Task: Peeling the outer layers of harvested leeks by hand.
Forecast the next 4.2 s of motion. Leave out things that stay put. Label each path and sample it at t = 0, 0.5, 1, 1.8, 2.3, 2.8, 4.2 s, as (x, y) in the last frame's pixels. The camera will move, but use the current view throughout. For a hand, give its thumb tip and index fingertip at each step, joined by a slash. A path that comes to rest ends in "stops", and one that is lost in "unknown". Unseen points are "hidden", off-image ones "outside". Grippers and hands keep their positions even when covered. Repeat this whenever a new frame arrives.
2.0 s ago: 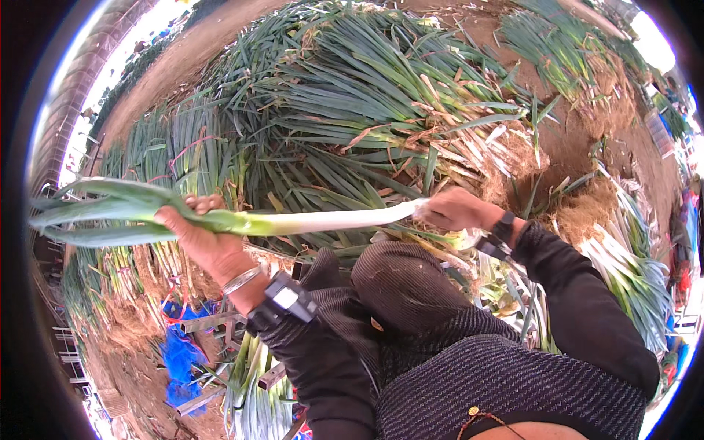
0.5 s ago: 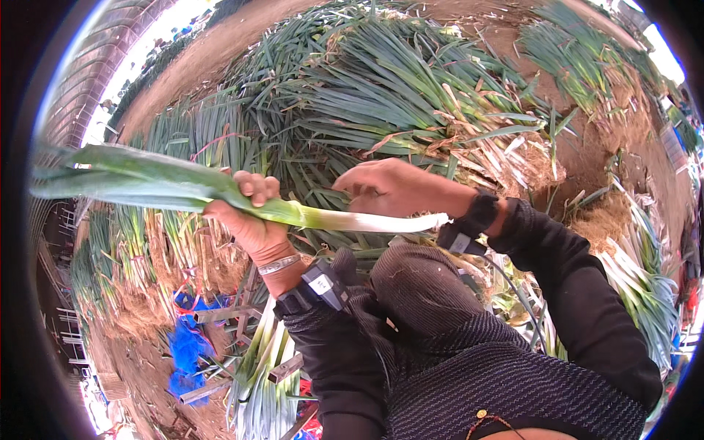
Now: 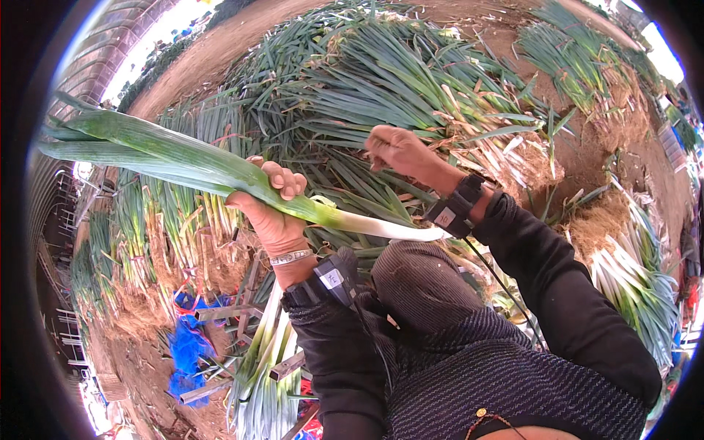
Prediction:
leek with white stalk: (306, 209) (326, 205) (320, 214) (411, 198) (645, 230) hidden hidden
left hand: (224, 205)/(259, 158) (231, 194)/(286, 159) (229, 197)/(278, 173) (404, 167)/(379, 119) (369, 162)/(361, 142) (372, 167)/(368, 162) (379, 166)/(373, 165)
right hand: (361, 158)/(366, 163) (358, 174)/(361, 177) (367, 161)/(363, 163) (412, 228)/(412, 212) (639, 224)/(636, 222) (511, 215)/(509, 208) (490, 181)/(495, 169)

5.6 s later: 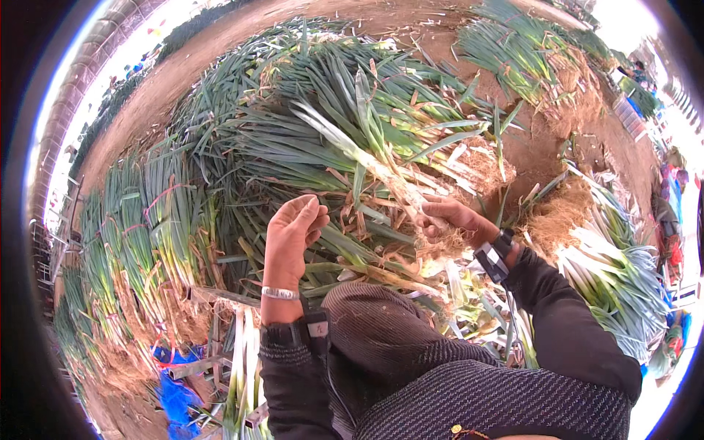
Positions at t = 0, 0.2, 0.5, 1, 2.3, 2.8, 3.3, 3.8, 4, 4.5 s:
long leek with bushy roots: (374, 165) (376, 168) (349, 198) (248, 219) (266, 254) (259, 247) (249, 248) (241, 238) stops
left hand: (315, 203)/(316, 202) (319, 197)/(321, 198) (324, 186)/(336, 196) (223, 184)/(221, 181) (240, 206)/(243, 203) (225, 207)/(225, 204) (208, 220)/(206, 221) (202, 234)/(195, 218) (202, 232)/(195, 221) (206, 230)/(195, 217)
right hand: (421, 212)/(412, 213) (430, 223)/(417, 212) (439, 299)/(418, 259) (460, 296)/(455, 285) (336, 245)/(321, 228) (333, 257)/(318, 228) (315, 258)/(314, 247) (321, 264)/(322, 256) (350, 259)/(346, 252) (345, 248)/(341, 233)

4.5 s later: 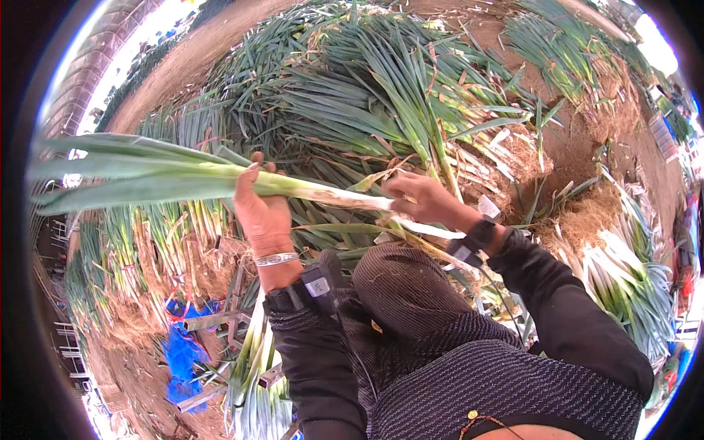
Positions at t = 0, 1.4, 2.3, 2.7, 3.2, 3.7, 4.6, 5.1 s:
long leek with bushy roots: (288, 186) (320, 180) (331, 182) (304, 196) (274, 201) (253, 218) (246, 232) (235, 225)
outer leek leaf with pale sheath: hidden hidden (330, 159) (346, 168) (395, 175) (495, 213) (558, 233) hidden
left hand: (255, 167)/(241, 156) (302, 149)/(309, 158) (308, 158)/(308, 153) (264, 153)/(267, 153) (213, 171)/(219, 161) (191, 192)/(199, 187) (203, 205)/(205, 214) (175, 229)/(185, 212)
right hand: (393, 207)/(390, 192) (327, 204)/(324, 167) (347, 189)/(348, 176) (356, 191)/(347, 179) (405, 195)/(386, 183) (511, 227)/(493, 221) (583, 254)/(561, 241) (419, 237)/(407, 178)

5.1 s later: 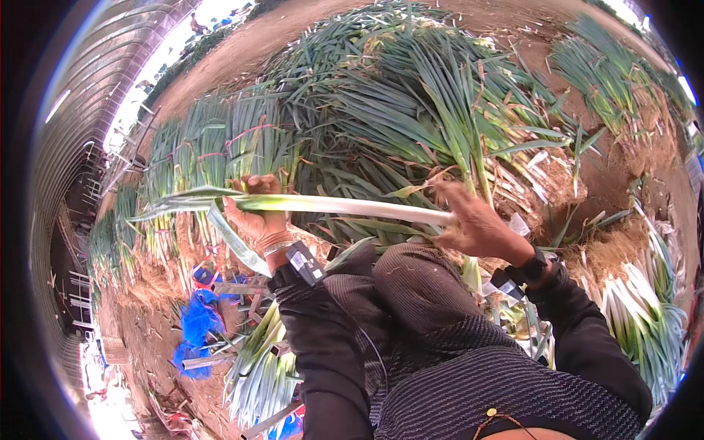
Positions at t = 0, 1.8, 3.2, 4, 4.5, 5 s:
long leek with bushy roots: (280, 202) (235, 197) (273, 201) (327, 177) (610, 194) hidden
left hand: (225, 196)/(236, 184) (147, 190)/(157, 167) (184, 169)/(197, 164) (226, 117)/(240, 113) (696, 237)/(678, 144) (427, 153)/(440, 155)
right hand: (446, 236)/(440, 181) (496, 261)/(498, 253) (476, 255)/(472, 248) (440, 259)/(438, 225) (526, 250)/(535, 227) (554, 261)/(557, 254)

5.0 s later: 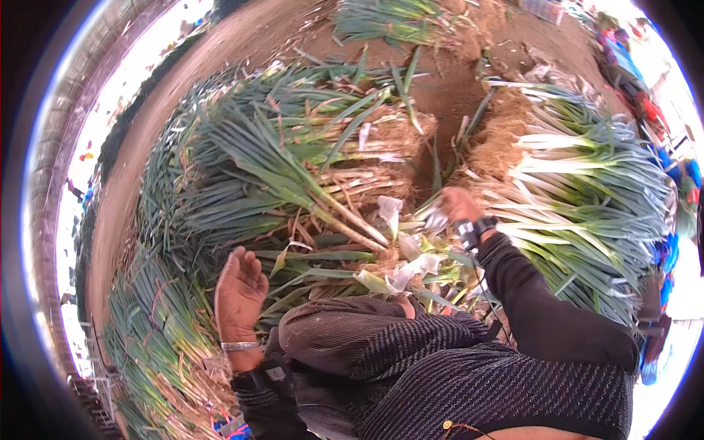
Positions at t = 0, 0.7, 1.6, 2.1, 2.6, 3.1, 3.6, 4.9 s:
leek with drooping leaf: (319, 212) (314, 215) (215, 244) (217, 292) (212, 315) (205, 322) (212, 328) (203, 307)
left hand: (228, 259)/(240, 249) (228, 271)/(233, 264) (228, 267)/(237, 262) (178, 295)/(190, 279) (194, 300)/(184, 296) (173, 303)/(173, 295) (171, 304)/(174, 296) (173, 312)/(177, 300)
right hand: (443, 206)/(441, 198) (366, 229)/(369, 220) (312, 269)/(293, 251) (347, 275)/(315, 259) (232, 308)/(242, 305) (228, 316)/(209, 304) (240, 315)/(228, 307) (221, 315)/(202, 296)

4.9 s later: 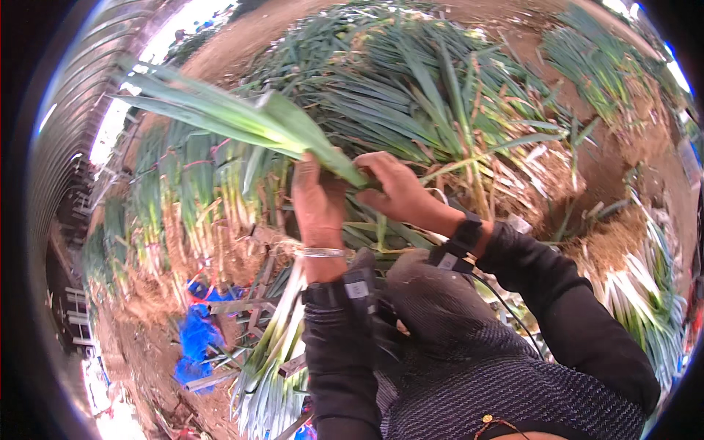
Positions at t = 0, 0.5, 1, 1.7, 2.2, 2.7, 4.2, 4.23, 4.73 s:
leek with drooping leaf: (352, 176) (358, 175) (373, 191) (355, 189) (355, 189) (359, 187) (377, 200) (377, 200) (332, 204)
left hand: (305, 153)/(316, 146) (330, 148)/(327, 138) (337, 149)/(331, 142) (322, 152)/(310, 153) (307, 161)/(290, 163) (318, 167)/(286, 175) (348, 152)/(346, 147) (345, 153)/(344, 148) (269, 165)/(272, 164)
right hand: (362, 198)/(360, 165) (369, 189)/(370, 168) (377, 193)/(380, 170) (401, 210)/(403, 179) (388, 207)/(391, 195) (382, 194)/(383, 183) (421, 233)/(425, 231) (418, 228)/(424, 224) (455, 241)/(454, 233)

